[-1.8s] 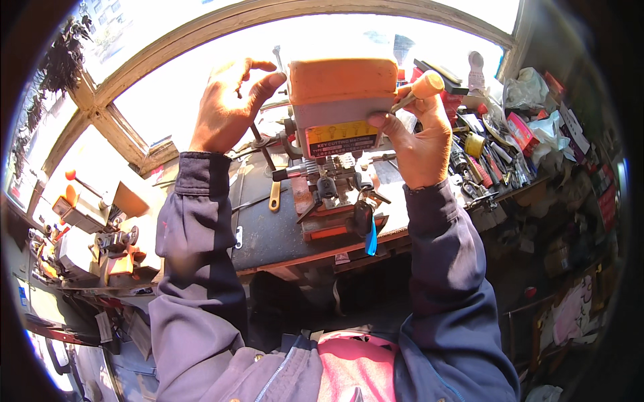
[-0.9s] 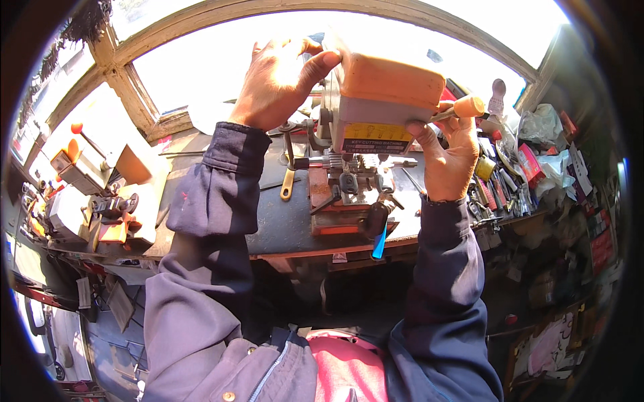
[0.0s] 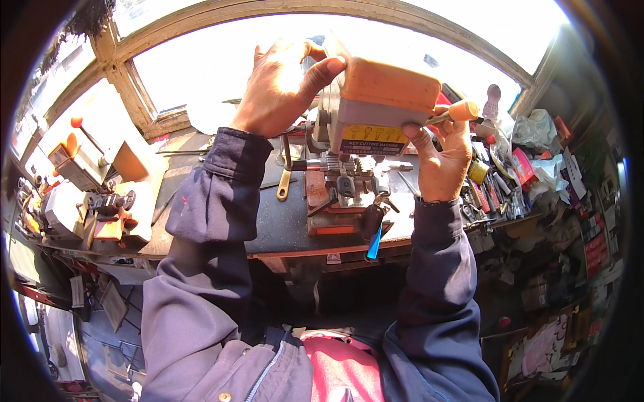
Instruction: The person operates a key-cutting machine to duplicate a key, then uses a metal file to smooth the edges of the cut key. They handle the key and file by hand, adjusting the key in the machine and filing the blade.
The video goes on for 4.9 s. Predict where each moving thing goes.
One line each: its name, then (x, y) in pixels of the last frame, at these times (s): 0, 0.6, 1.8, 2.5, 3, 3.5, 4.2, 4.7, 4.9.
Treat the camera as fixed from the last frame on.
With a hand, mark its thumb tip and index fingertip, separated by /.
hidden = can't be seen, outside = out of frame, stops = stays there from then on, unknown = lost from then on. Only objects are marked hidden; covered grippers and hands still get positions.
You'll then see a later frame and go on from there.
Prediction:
left hand: (343, 71)/(316, 55) (350, 83)/(322, 57) (359, 100)/(322, 54) (357, 101)/(321, 55) (357, 101)/(320, 58) (352, 99)/(315, 60) (355, 106)/(319, 62) (353, 113)/(317, 58) (353, 113)/(322, 58)

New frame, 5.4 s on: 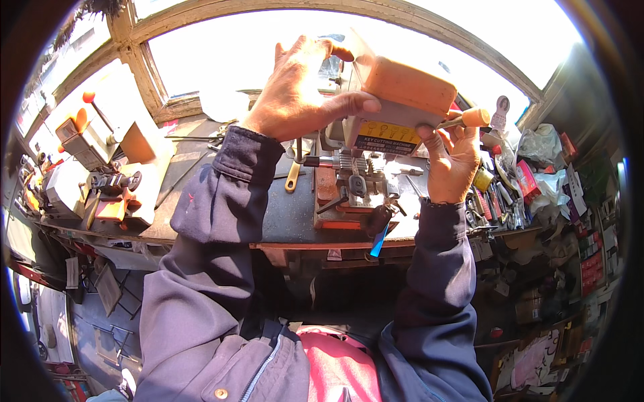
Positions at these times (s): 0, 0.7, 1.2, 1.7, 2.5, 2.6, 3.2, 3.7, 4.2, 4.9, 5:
left hand: (373, 112)/(344, 55) (373, 116)/(342, 55) (372, 114)/(342, 57) (373, 117)/(344, 59) (375, 115)/(340, 66) (374, 113)/(338, 64) (372, 115)/(336, 65) (375, 116)/(339, 63) (371, 111)/(342, 67) stops

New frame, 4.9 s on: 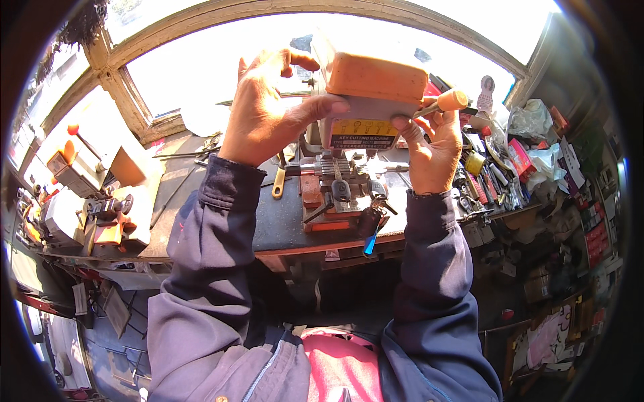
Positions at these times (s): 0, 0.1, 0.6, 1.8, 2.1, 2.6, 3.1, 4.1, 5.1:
left hand: (348, 114)/(308, 71) (348, 115)/(309, 71) (352, 115)/(310, 69) (341, 115)/(305, 72) (340, 113)/(304, 70) (336, 113)/(296, 71) (335, 110)/(299, 72) (343, 114)/(293, 80) (342, 114)/(306, 78)

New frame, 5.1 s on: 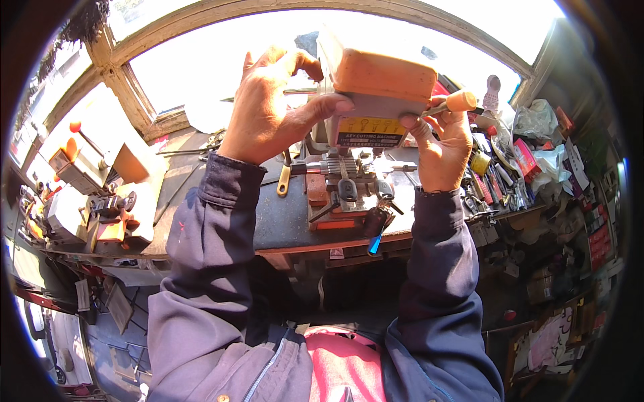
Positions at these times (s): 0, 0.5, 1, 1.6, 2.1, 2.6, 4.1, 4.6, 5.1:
left hand: (349, 112)/(312, 74) (339, 112)/(300, 83) (343, 113)/(302, 82) (346, 114)/(311, 81) (339, 110)/(299, 86) (341, 113)/(295, 85) (337, 111)/(301, 84) (331, 106)/(294, 85) (332, 107)/(292, 83)

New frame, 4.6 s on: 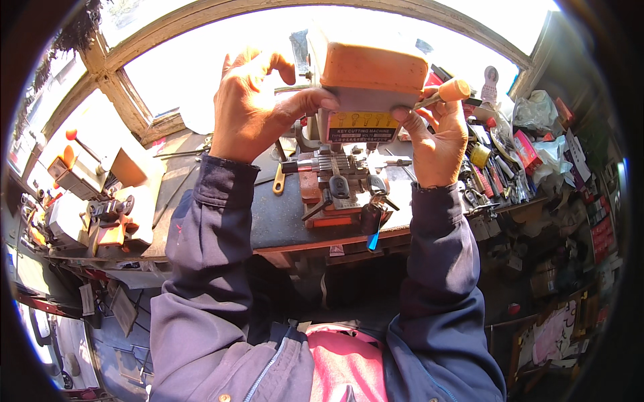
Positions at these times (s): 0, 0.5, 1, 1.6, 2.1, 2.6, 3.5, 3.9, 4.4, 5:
dark metal carriage lever: (279, 149) (279, 147) (280, 145) (283, 143) (282, 141) (281, 137) (280, 131) stops
left hand: (322, 102)/(284, 83) (323, 103)/(281, 81) (321, 101)/(285, 79) (328, 104)/(281, 79) (324, 103)/(280, 78) (323, 97)/(279, 77) (311, 72)/(277, 71) (312, 67)/(279, 66) (321, 78)/(283, 72) (309, 60)/(279, 66)

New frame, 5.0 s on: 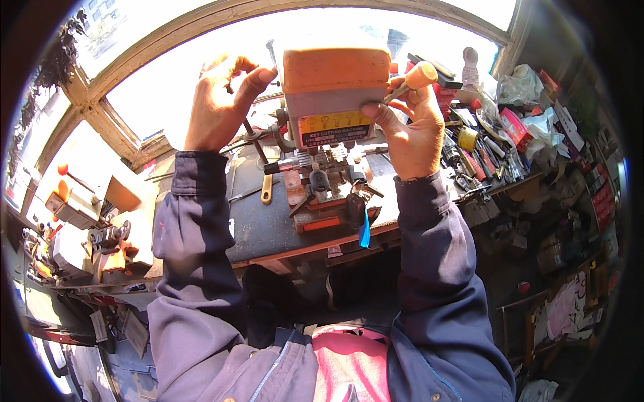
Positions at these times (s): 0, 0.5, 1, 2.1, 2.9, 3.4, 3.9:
dark metal carriage lever: (255, 141) (254, 140) (253, 138) (254, 157) stops
left hand: (273, 70)/(249, 78) (277, 66)/(254, 77) (279, 63)/(254, 73) (291, 70)/(267, 71) (294, 76)/(267, 73) (307, 98)/(266, 78) (306, 100)/(264, 80)
right hand: (362, 105)/(387, 82) (362, 103)/(388, 83) (364, 105)/(390, 83) (363, 107)/(397, 71) (362, 105)/(394, 80) stops

